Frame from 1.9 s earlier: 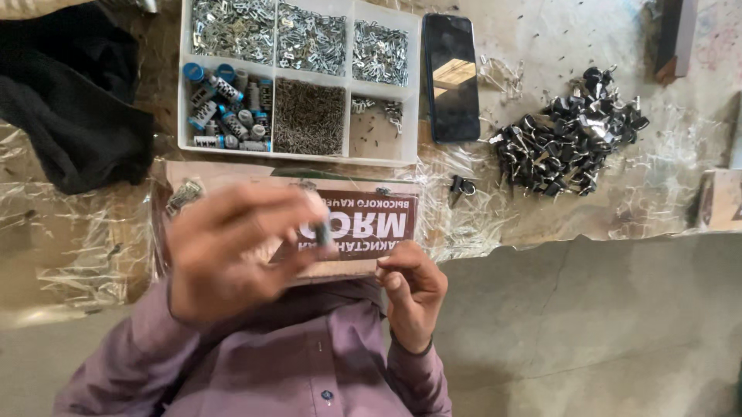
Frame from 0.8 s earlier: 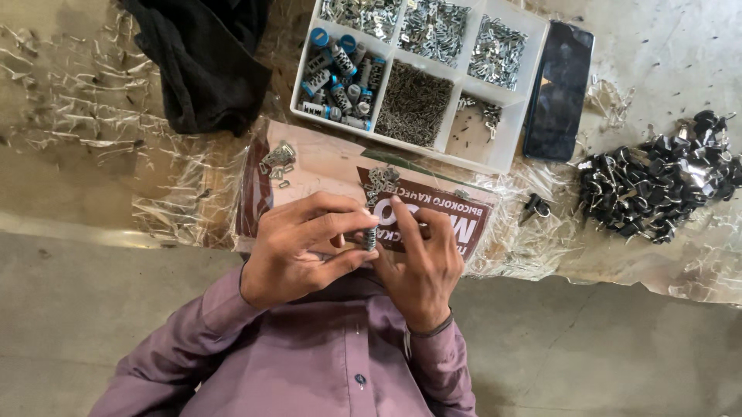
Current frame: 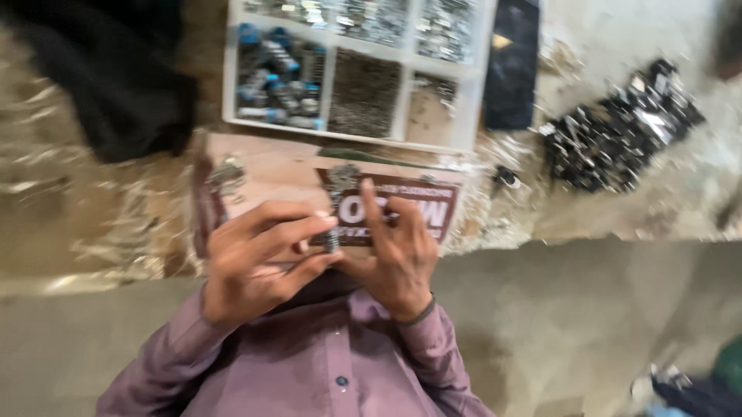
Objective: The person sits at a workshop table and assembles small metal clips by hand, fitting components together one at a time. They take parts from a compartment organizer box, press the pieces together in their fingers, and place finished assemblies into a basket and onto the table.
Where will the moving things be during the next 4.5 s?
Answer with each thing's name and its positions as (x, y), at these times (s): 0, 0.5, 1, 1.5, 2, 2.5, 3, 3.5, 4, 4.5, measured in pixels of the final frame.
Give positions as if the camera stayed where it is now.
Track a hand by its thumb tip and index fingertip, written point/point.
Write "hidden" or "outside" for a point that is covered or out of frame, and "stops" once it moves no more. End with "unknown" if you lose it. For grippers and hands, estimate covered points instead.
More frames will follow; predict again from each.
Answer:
gray lock cylinder with blue cap: (332, 240) (344, 247) (342, 242) (330, 238) (346, 242) (354, 251) (369, 281) (371, 277) (371, 271) (362, 245)
left hand: (329, 254)/(327, 219) (344, 260)/(344, 229) (343, 255)/(340, 225) (330, 250)/(326, 217) (345, 256)/(343, 223) (352, 267)/(352, 234) (362, 304)/(368, 263) (366, 291)/(371, 258) (360, 287)/(372, 254) (348, 253)/(359, 235)
right hand: (326, 251)/(366, 189) (370, 269)/(379, 265) (369, 224)/(374, 217) (399, 208)/(420, 190) (379, 250)/(418, 212) (383, 271)/(384, 267) (377, 307)/(380, 297) (387, 276)/(398, 273) (383, 270)/(392, 243) (499, 191)/(525, 172)

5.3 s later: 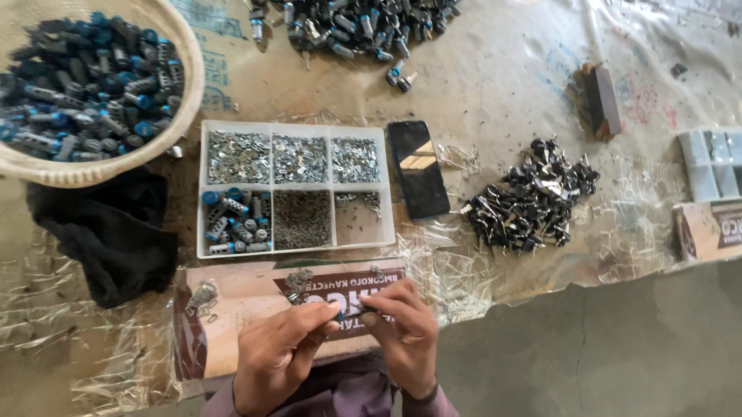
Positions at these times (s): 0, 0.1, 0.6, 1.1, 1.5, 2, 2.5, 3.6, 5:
gray lock cylinder with blue cap: (337, 316) (330, 312) (321, 313) (325, 317) hidden hidden hidden hidden hidden
black-headed key set: (365, 309) (378, 304) (337, 305) (349, 311) hidden hidden hidden hidden hidden
left hand: (329, 326)/(331, 306) (324, 319)/(324, 300) (316, 324)/(312, 307) (285, 332)/(269, 320) (288, 409)/(286, 391) (250, 399)/(255, 386) (266, 370)/(276, 351) (302, 346)/(297, 322) (351, 346)/(326, 299)
right hand: (365, 319)/(363, 299) (374, 310)/(374, 291) (333, 311)/(334, 291) (347, 316)/(344, 307) (439, 251)/(438, 189) (448, 331)/(430, 321) (435, 356)/(421, 348) (378, 329)/(371, 321) (412, 293)/(407, 286)

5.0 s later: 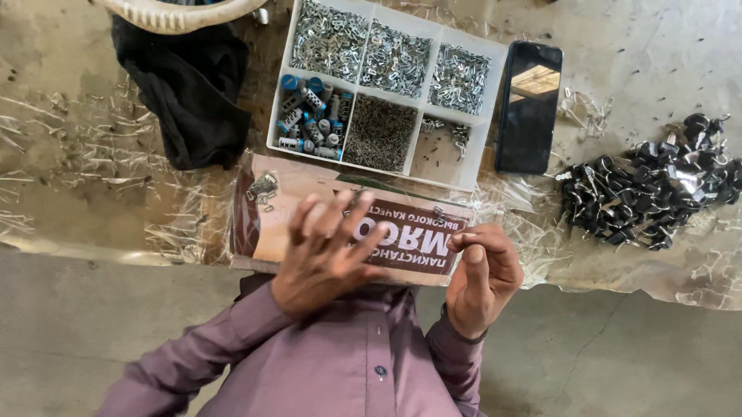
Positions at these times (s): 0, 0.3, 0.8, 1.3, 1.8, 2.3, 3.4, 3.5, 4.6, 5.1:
gray lock cylinder with blue cap: hidden hidden hidden hidden (389, 198) (385, 137) (392, 149) (389, 149) (384, 157) (373, 135)
left hand: (392, 274)/(382, 222) (409, 250)/(407, 201) (310, 98)/(311, 97) (335, 112)/(349, 97) (380, 218)/(403, 175) (384, 156)/(379, 113) (384, 174)/(392, 119) (387, 173)/(390, 120) (378, 167)/(391, 134) (373, 150)/(372, 111)
right hand: (476, 247)/(472, 239) (487, 245)/(482, 236) (415, 237)/(418, 228) (421, 201)/(435, 191) (413, 195)/(417, 183) (399, 123)/(402, 108) (414, 152)/(408, 152) (410, 157)/(408, 153) (397, 157)/(403, 151) (390, 118)/(395, 112)

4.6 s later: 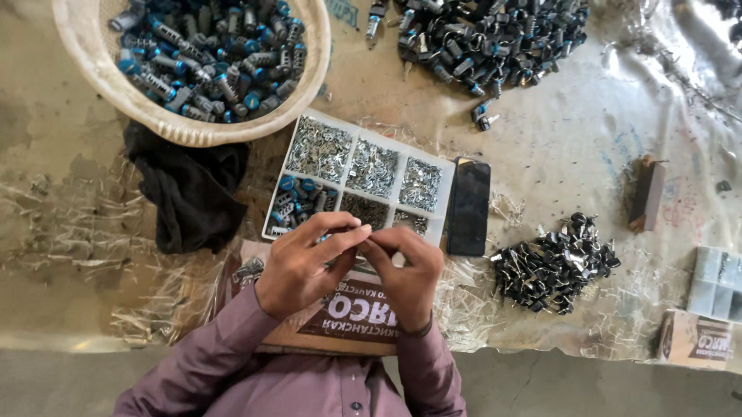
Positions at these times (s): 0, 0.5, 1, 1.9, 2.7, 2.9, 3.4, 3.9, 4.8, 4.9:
gray lock cylinder with blue cap: (358, 247) (352, 229) (347, 230) (349, 236) (353, 239) (352, 240) (351, 238) (351, 233) (358, 239) (358, 241)
left hand: (351, 252)/(366, 230) (350, 240)/(353, 212) (353, 241)/(351, 212) (357, 245)/(356, 215) (360, 248)/(359, 221) (360, 249)/(359, 222) (358, 247)/(359, 220) (357, 243)/(357, 214) (349, 241)/(363, 218) (345, 244)/(365, 221)
right hand: (366, 243)/(371, 238) (360, 210)/(364, 205) (369, 219)/(378, 210) (373, 230)/(375, 230) (380, 235)/(377, 236) (377, 237)/(377, 237) (383, 224)/(388, 215) (379, 220)/(382, 220) (369, 240)/(370, 231) (368, 240)/(372, 231)

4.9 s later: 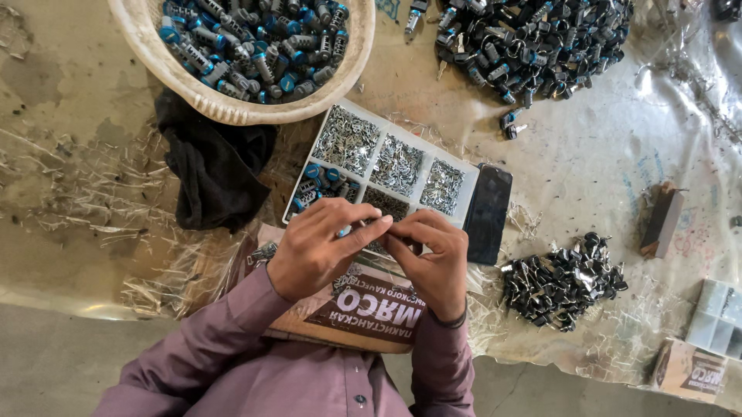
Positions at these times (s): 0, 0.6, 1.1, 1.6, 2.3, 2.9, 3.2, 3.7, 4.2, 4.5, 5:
gray lock cylinder with blue cap: (377, 237) (372, 222) (367, 228) (367, 231) (369, 236) stops
left hand: (362, 239)/(387, 218) (369, 235)/(379, 202) (371, 234)/(372, 209) (371, 238)/(374, 211) (377, 242)/(376, 215) (380, 246)/(376, 215) (377, 243)/(375, 217) stops
right hand: (384, 238)/(389, 229) (392, 205)/(396, 199) (394, 228)/(391, 220) (394, 225)/(391, 219) (385, 227)/(385, 227) (389, 227)/(385, 229) (384, 233)/(384, 229) (395, 232)/(397, 223) (389, 232)/(391, 223) (384, 236)/(388, 225) (386, 238)/(392, 223)

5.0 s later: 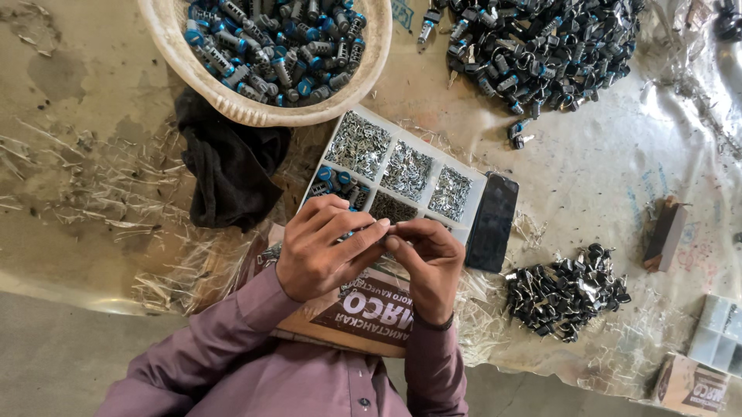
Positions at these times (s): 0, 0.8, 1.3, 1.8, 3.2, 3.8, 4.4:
gray lock cylinder with blue cap: (379, 241) (379, 235) (378, 237) (381, 234) (374, 225) stops
left hand: (382, 245)/(386, 223) (373, 240)/(385, 219) (374, 237)/(387, 217) (372, 236)/(385, 214) (379, 233)/(378, 208) stops
right hand: (393, 242)/(400, 228) (389, 235)/(398, 229) (387, 235)/(397, 231) (387, 230)/(394, 225) (396, 203)/(401, 201) (386, 227)/(391, 221) (380, 227)/(386, 220)

